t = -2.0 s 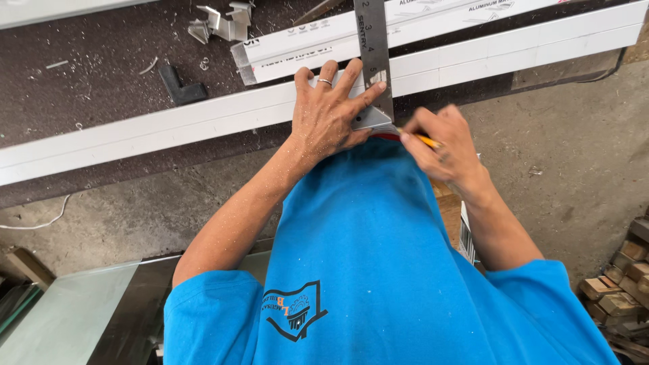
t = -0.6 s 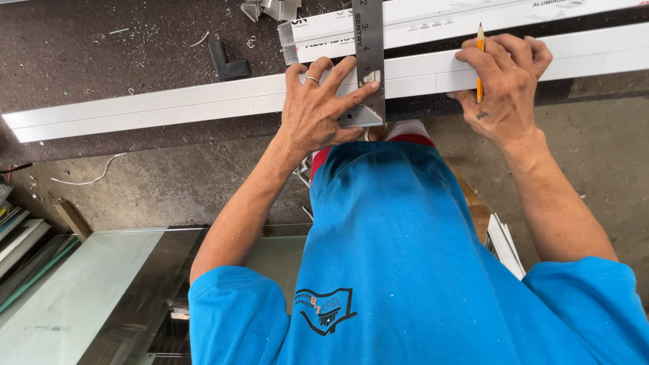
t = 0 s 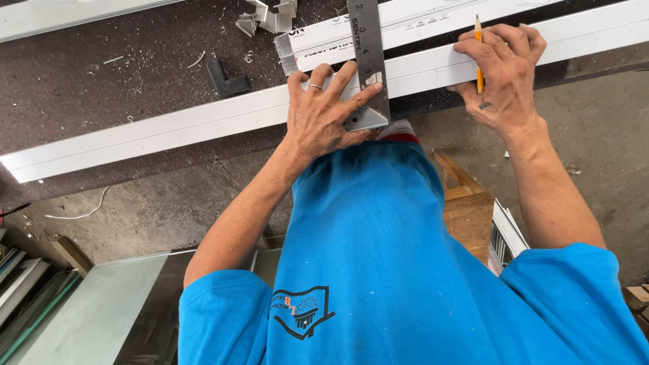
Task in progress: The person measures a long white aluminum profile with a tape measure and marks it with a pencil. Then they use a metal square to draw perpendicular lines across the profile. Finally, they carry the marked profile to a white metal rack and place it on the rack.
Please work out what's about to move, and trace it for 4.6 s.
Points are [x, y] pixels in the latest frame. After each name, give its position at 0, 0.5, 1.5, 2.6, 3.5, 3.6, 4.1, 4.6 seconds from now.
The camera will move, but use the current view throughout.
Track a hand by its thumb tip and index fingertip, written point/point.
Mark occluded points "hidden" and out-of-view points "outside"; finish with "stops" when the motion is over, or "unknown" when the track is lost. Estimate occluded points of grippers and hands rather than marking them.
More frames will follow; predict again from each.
metal try square: [370, 62] [372, 58] [372, 61] [324, 72] stops
yellow pencil: [479, 55] [475, 87] [449, 124] [436, 61] [436, 61] [436, 61] [409, 81] [352, 102]
left hand: [372, 139]/[379, 87] [373, 140]/[381, 89] [370, 139]/[381, 86] [329, 145]/[335, 100] stops
right hand: [445, 80]/[458, 55] [446, 100]/[451, 65] [428, 119]/[423, 112] [405, 98]/[416, 64] [406, 98]/[415, 65] [404, 98]/[416, 64] [402, 106]/[388, 83] [351, 108]/[344, 94]

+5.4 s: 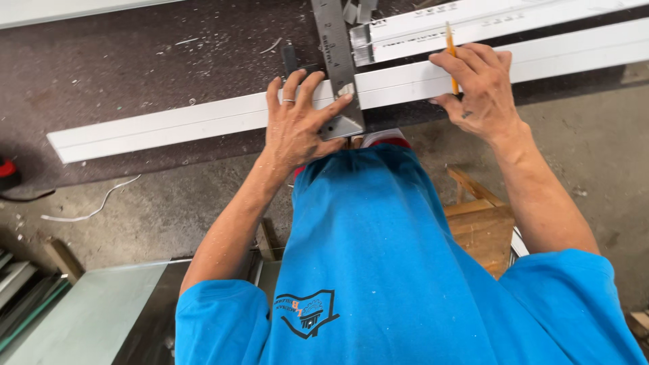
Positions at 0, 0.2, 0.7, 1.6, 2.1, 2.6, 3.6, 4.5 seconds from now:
metal try square: [341, 71] [328, 75] [355, 71] [352, 73] [354, 72] [353, 71] [277, 86] [310, 82]
yellow pencil: [452, 59] [455, 58] [454, 57] [453, 58] [453, 87] [382, 94] [404, 64] [403, 66]
left hand: [346, 146]/[350, 98] [330, 149]/[339, 101] [345, 143]/[363, 98] [348, 144]/[361, 99] [347, 144]/[361, 98] [349, 144]/[360, 96] [285, 157]/[287, 112] [309, 151]/[318, 108]
right hand: [433, 100]/[437, 64] [432, 101]/[441, 63] [432, 100]/[440, 62] [429, 101]/[438, 62] [428, 109]/[430, 88] [378, 100]/[378, 94] [390, 110]/[396, 77] [392, 110]/[392, 72]

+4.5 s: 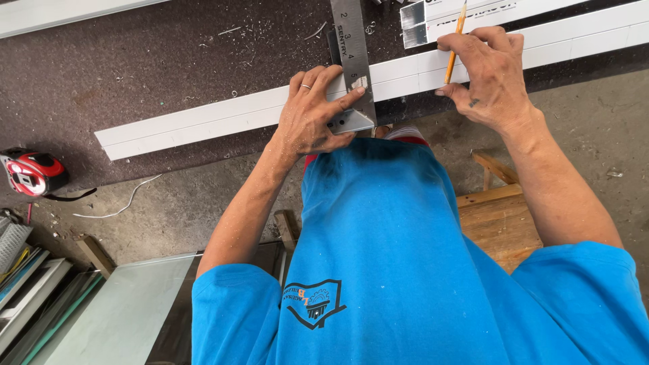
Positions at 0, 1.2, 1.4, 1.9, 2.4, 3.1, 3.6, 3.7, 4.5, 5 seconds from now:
metal try square: [355, 66] [356, 65] [354, 66] [354, 66] [279, 80] [309, 75] stops
yellow pencil: [455, 44] [395, 96] [388, 96] [412, 86] [401, 57] [403, 54] [405, 56] [405, 73] [341, 100] [354, 144]
left hand: [352, 138]/[364, 93] [350, 137]/[362, 90] [348, 138]/[361, 91] [351, 138]/[360, 91] [293, 151]/[294, 108] [309, 146]/[317, 102] stops
right hand: [439, 92]/[444, 51] [388, 98]/[387, 81] [380, 96]/[377, 82] [395, 118]/[400, 85] [390, 103]/[390, 59] [391, 101]/[391, 59] [389, 103]/[392, 56] [379, 101]/[379, 73] [341, 106]/[337, 99] [353, 145]/[346, 145]

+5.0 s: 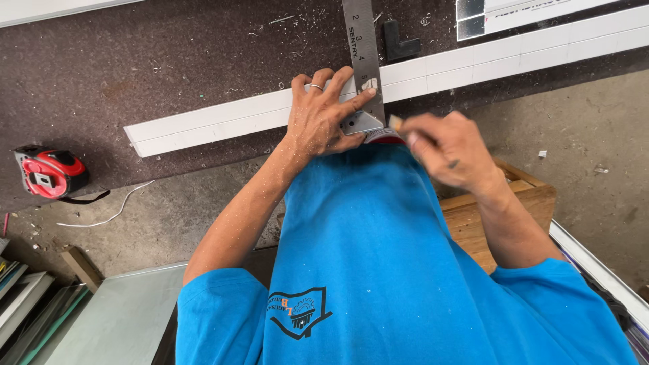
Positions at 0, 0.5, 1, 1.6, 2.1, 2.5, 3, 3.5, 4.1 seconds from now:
metal try square: [366, 67] [319, 77] [316, 79] [323, 77] [324, 77] [321, 79] [319, 77] [281, 86] [276, 88]
yellow pencil: [416, 135] [420, 62] [420, 61] [420, 60] [420, 60] [354, 101] [359, 158] [371, 69] [372, 72]
left hand: [361, 141]/[374, 93] [323, 149]/[329, 104] [318, 147]/[326, 104] [323, 148]/[330, 103] [325, 149]/[331, 104] [320, 146]/[328, 102] [321, 149]/[327, 101] [286, 157]/[288, 113] [280, 156]/[283, 115]
right hand: [415, 136]/[406, 136] [407, 101]/[405, 68] [406, 101]/[408, 72] [407, 101]/[407, 69] [407, 104]/[405, 68] [350, 104]/[352, 88] [359, 162]/[354, 153] [362, 113]/[363, 74] [358, 116]/[365, 80]

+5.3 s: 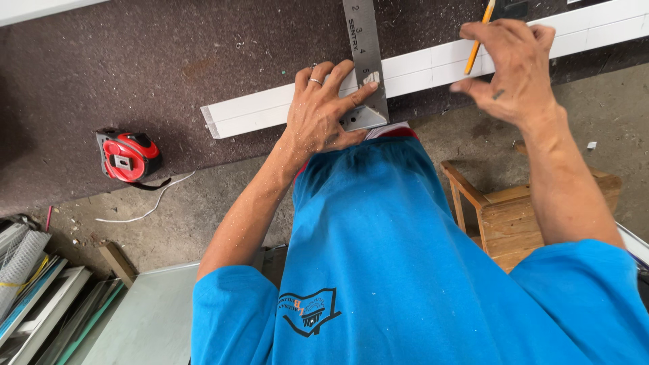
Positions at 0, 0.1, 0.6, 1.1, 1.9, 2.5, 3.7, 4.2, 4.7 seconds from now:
metal try square: [367, 60] [365, 61] [367, 60] [367, 60] [305, 73] [316, 73] [318, 71] [310, 74] [251, 88]
yellow pencil: [480, 36] [479, 49] [400, 92] [429, 60] [417, 45] [419, 47] [357, 115] [358, 70] [363, 67]
left hand: [362, 137]/[374, 88] [360, 136]/[373, 87] [359, 135]/[373, 87] [360, 139]/[374, 88] [308, 147]/[316, 99] [319, 146]/[326, 98] [320, 145]/[326, 97] [313, 149]/[319, 101] [259, 158]/[261, 115]
right hand: [453, 90]/[468, 41] [445, 89]/[456, 56] [386, 92]/[386, 95] [410, 108]/[420, 57] [404, 95]/[411, 58] [404, 97]/[411, 61] [349, 117]/[344, 112] [345, 109]/[350, 65] [349, 110]/[359, 68]

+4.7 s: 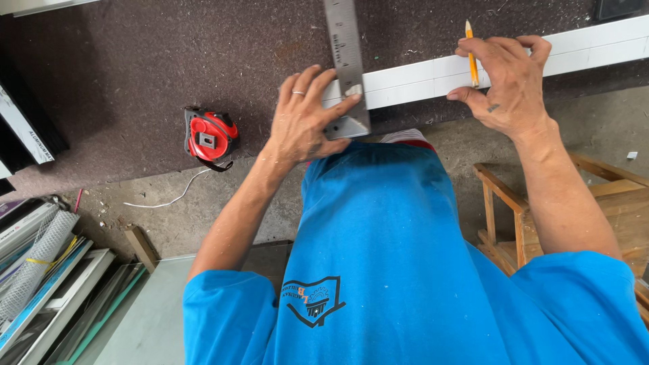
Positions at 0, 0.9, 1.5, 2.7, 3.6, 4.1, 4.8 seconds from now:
metal try square: [349, 72] [371, 69] [372, 70] [323, 80] stops
yellow pencil: [472, 54] [472, 54] [417, 100] [429, 64] [430, 58] stops
left hand: [344, 144]/[357, 99] [363, 140]/[377, 97] [365, 141]/[378, 94] [320, 149]/[330, 106] stops
right hand: [446, 99]/[467, 54] [446, 97]/[469, 54] [412, 98]/[411, 89] [412, 107]/[418, 80] stops

